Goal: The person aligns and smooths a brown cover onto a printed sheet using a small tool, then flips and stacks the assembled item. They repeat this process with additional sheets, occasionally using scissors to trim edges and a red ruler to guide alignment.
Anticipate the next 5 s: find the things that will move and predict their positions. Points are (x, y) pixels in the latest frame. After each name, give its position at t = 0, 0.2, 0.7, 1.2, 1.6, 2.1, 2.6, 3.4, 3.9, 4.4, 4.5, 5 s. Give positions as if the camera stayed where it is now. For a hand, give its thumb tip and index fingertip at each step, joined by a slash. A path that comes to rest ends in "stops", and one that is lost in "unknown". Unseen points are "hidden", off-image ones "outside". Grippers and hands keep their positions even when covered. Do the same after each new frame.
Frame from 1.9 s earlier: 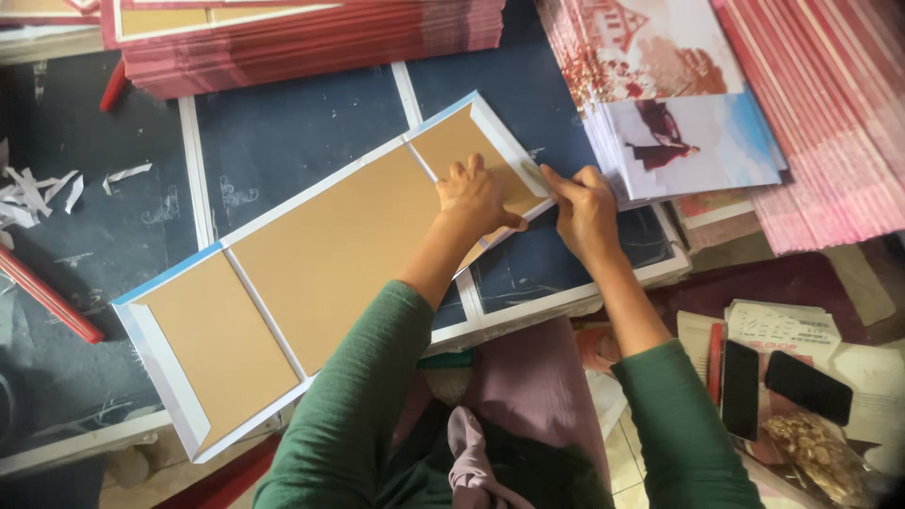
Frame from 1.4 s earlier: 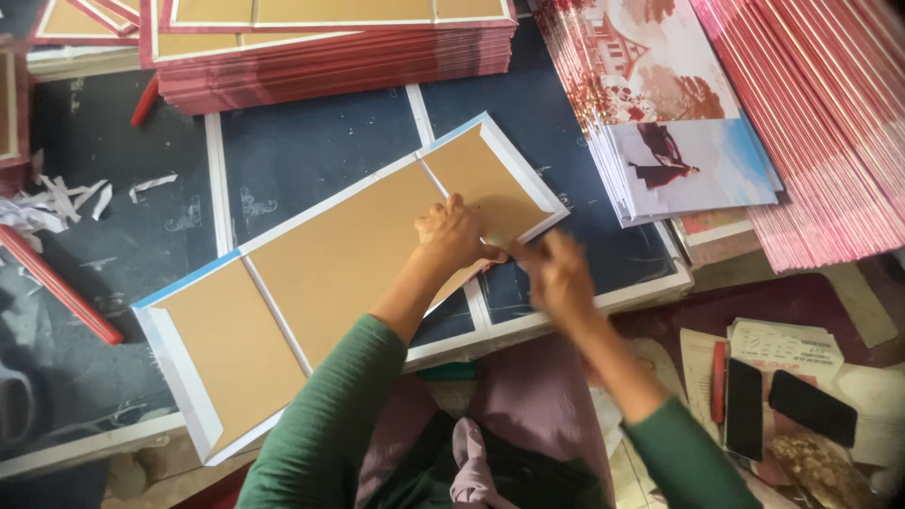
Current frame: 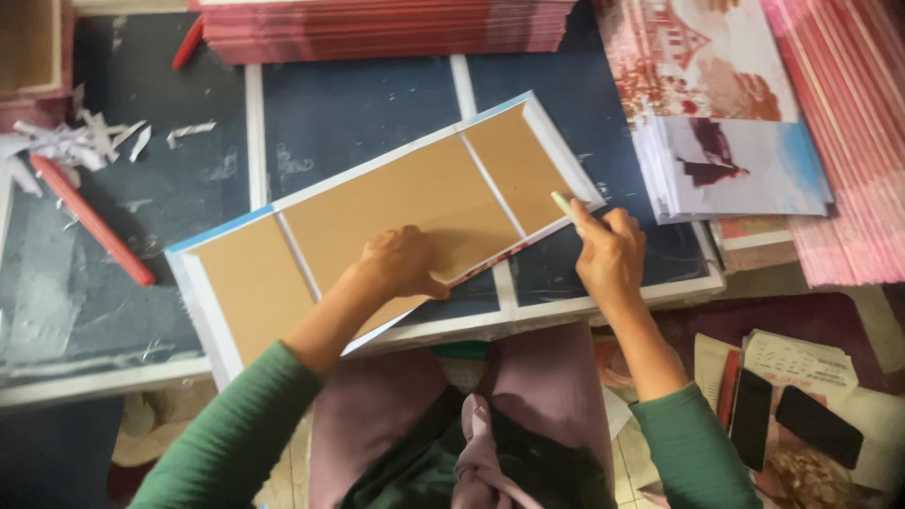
printed three-panel cardboard cover: (393, 233) (392, 230) (413, 217) (411, 214) (406, 217) (407, 222) (404, 220) (398, 221) (390, 225) (406, 218) stops
small pale folding tool: (566, 206) (543, 220) (461, 276) (479, 276) (444, 297) (467, 270) (404, 308) (367, 311) (262, 359) (324, 321) (402, 265) (642, 241)
left hand: (448, 296)/(426, 268) (438, 292)/(419, 267) (452, 278)/(438, 247) (415, 303)/(400, 262) (388, 315)/(370, 280) (365, 318)/(351, 286) (347, 327)/(335, 299) (294, 347)/(276, 323) (259, 376)/(245, 338) (268, 326)/(249, 325) (282, 302)/(251, 306) (354, 212)/(335, 159)
right hand: (583, 229)/(571, 207) (569, 248)/(555, 223) (491, 305)/(465, 277) (501, 308)/(476, 276) (479, 323)/(442, 291) (490, 299)/(472, 270) (419, 326)/(397, 309) (386, 340)/(366, 319) (278, 394)/(266, 366) (323, 348)/(316, 333) (413, 296)/(411, 262) (632, 260)/(646, 238)

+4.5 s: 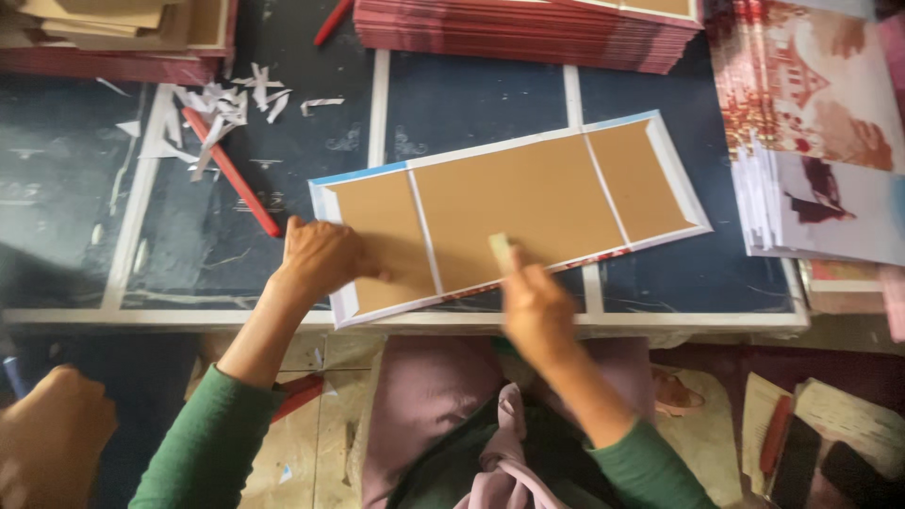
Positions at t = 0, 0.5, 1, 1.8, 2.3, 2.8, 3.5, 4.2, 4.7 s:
printed three-panel cardboard cover: (512, 212) (506, 211) (531, 270) (534, 257) (534, 260) (538, 260) (536, 256) (532, 252) (545, 242)
small pale folding tool: (503, 253) (730, 267) (691, 238) (629, 193) (631, 209) (657, 305) (445, 189) (442, 201) (508, 206)
left hand: (384, 270)/(354, 269) (458, 198)/(448, 145) (466, 330)/(487, 306) (540, 324)/(583, 270) (547, 305)/(587, 272) (548, 309)/(583, 269) (404, 270)/(380, 223) (399, 267)/(377, 222) (505, 344)/(518, 310)
right hand: (509, 284)/(513, 252) (717, 285)/(735, 265) (728, 330)/(741, 330) (632, 214)/(630, 188) (633, 235)/(634, 204) (656, 333)/(662, 300) (440, 218)/(447, 182) (437, 222)/(446, 188) (528, 219)/(506, 200)

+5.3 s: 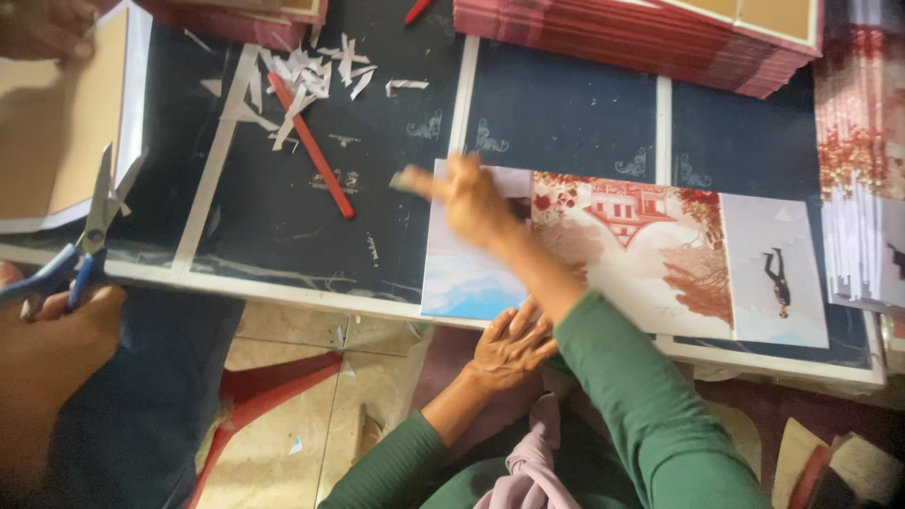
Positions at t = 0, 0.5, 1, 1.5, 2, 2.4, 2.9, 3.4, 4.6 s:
printed three-panel cardboard cover: (626, 256) (635, 260) (577, 247) (566, 248) (588, 233) (612, 238) (634, 264) (633, 250) (577, 228)
small pale folding tool: (407, 181) (761, 188) (715, 301) (739, 203) (669, 337) (692, 189) (829, 388) (653, 357) (691, 206)
left hand: (547, 347)/(559, 339) (576, 342)/(593, 316) (526, 274)/(530, 218) (485, 246)/(503, 183) (535, 274)/(477, 230) (559, 287)/(498, 246) (564, 322)/(505, 305) (584, 425)/(621, 303) (627, 190)/(616, 162)
right hand: (438, 184)/(399, 169) (778, 224)/(770, 186) (751, 339)/(728, 303) (759, 236)/(747, 202) (682, 361)/(662, 333) (708, 211)/(692, 186) (826, 409)/(828, 393) (641, 362)/(628, 380) (702, 216)/(701, 194)

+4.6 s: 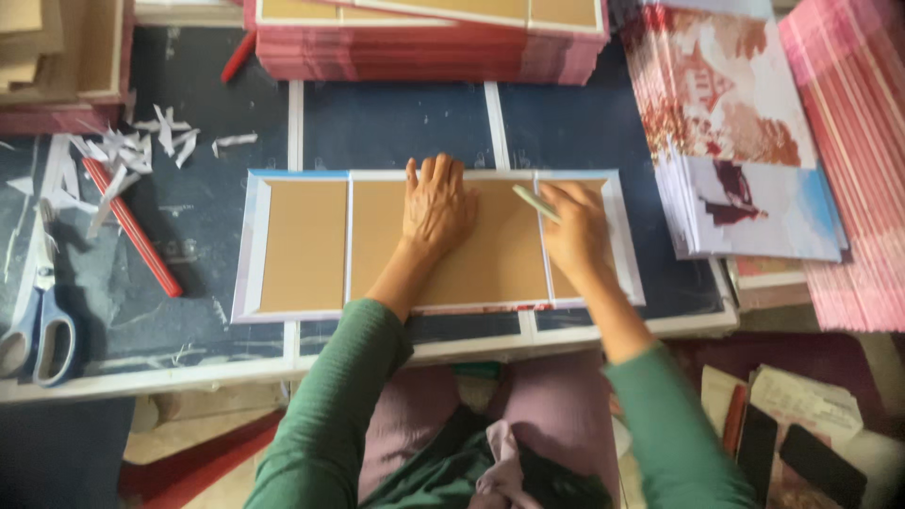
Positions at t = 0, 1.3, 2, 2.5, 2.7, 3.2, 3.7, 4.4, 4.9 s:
small pale folding tool: (534, 202) (470, 193) (470, 204) (469, 200) (466, 202) (473, 206) (462, 200) (459, 199) (449, 193)
left hand: (478, 199)/(460, 175) (434, 192)/(457, 166) (431, 182)/(447, 144) (442, 183)/(451, 140) (443, 186)/(451, 141) (447, 197)/(462, 149) (437, 194)/(442, 147) (437, 189)/(440, 145) (439, 177)/(432, 136)
right hand: (547, 210)/(540, 190) (493, 176)/(494, 182) (494, 182)/(495, 186) (488, 181)/(491, 186) (482, 181)/(487, 189) (485, 187)/(490, 194) (472, 180)/(472, 181) (471, 182)/(472, 188) (464, 184)/(460, 183)

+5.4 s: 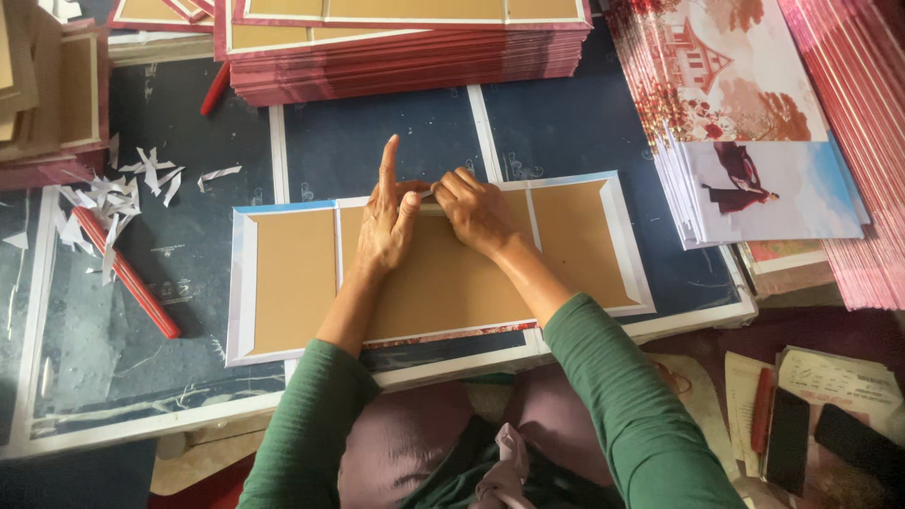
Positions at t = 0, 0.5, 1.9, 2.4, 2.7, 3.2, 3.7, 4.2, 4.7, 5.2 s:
printed three-panel cardboard cover: (438, 266) (439, 268) (435, 275) (436, 273) (435, 277) (437, 288) (433, 398) (561, 288) (513, 242) (469, 251)
small pale folding tool: (431, 208) (424, 202) (465, 183) (426, 187) (394, 204) (521, 209) (645, 267) (821, 349) (771, 167) (438, 189)
left hand: (417, 195)/(395, 140) (443, 211)/(408, 143) (477, 245)/(448, 198) (411, 236)/(408, 206) (384, 245)/(389, 234) (243, 346)/(212, 329) outside/(430, 460) (497, 240)/(532, 132) (444, 225)/(387, 227) (416, 240)/(371, 242)
right hand: (441, 196)/(438, 196) (441, 195)/(432, 193) (476, 203)/(478, 185) (434, 213)/(434, 187) (423, 231)/(413, 195) (538, 230)/(531, 202) (531, 379)/(483, 363) (754, 330)/(767, 331) (727, 178)/(764, 194) (501, 236)/(475, 174)

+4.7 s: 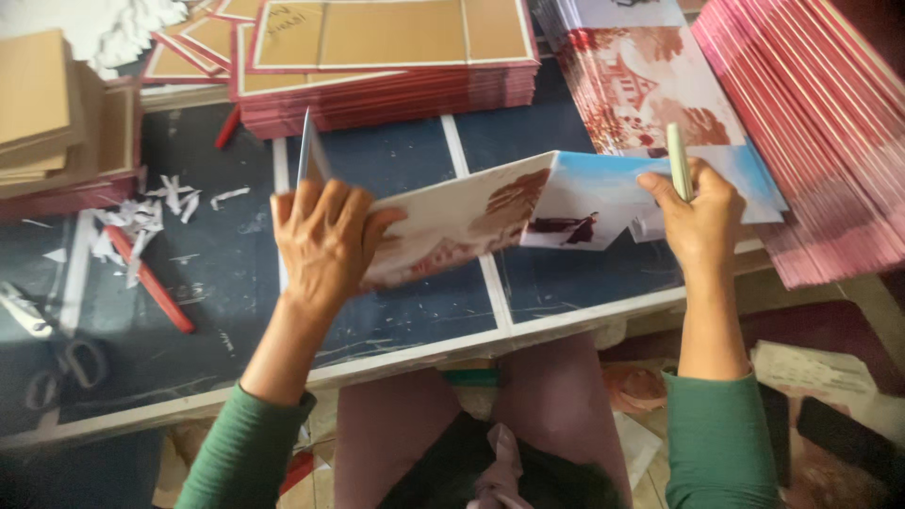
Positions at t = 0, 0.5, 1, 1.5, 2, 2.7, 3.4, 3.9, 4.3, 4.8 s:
printed three-panel cardboard cover: (460, 219) (433, 230) (428, 231) (441, 247) (724, 171) (665, 92) (666, 124) stops
small pale folding tool: (679, 163) (402, 183) (477, 153) (646, 163) (705, 194) (777, 232) (726, 299) (837, 392) (616, 276) (575, 276)
printed three-panel cardboard cover: hidden hidden (380, 43) (380, 43) (380, 43) (384, 58) (408, 210) (413, 252) (455, 233) (447, 235)
left hand: (403, 206)/(360, 211) (387, 228)/(350, 230) (389, 230)/(358, 234) (380, 250)/(346, 248) (630, 112)/(636, 35) (504, 103)/(492, 120) (382, 309)/(367, 285) (448, 349)/(463, 344) (545, 292)/(543, 296) (528, 346)/(510, 285)
right hand: (647, 174)/(678, 186) (453, 219)/(430, 171) (511, 220)/(499, 168) (604, 203)/(622, 191) (830, 355)/(840, 349) (759, 208)/(764, 219) (710, 304)/(693, 305) (837, 389)/(813, 381) (635, 293)/(631, 270) (597, 300)/(578, 276)

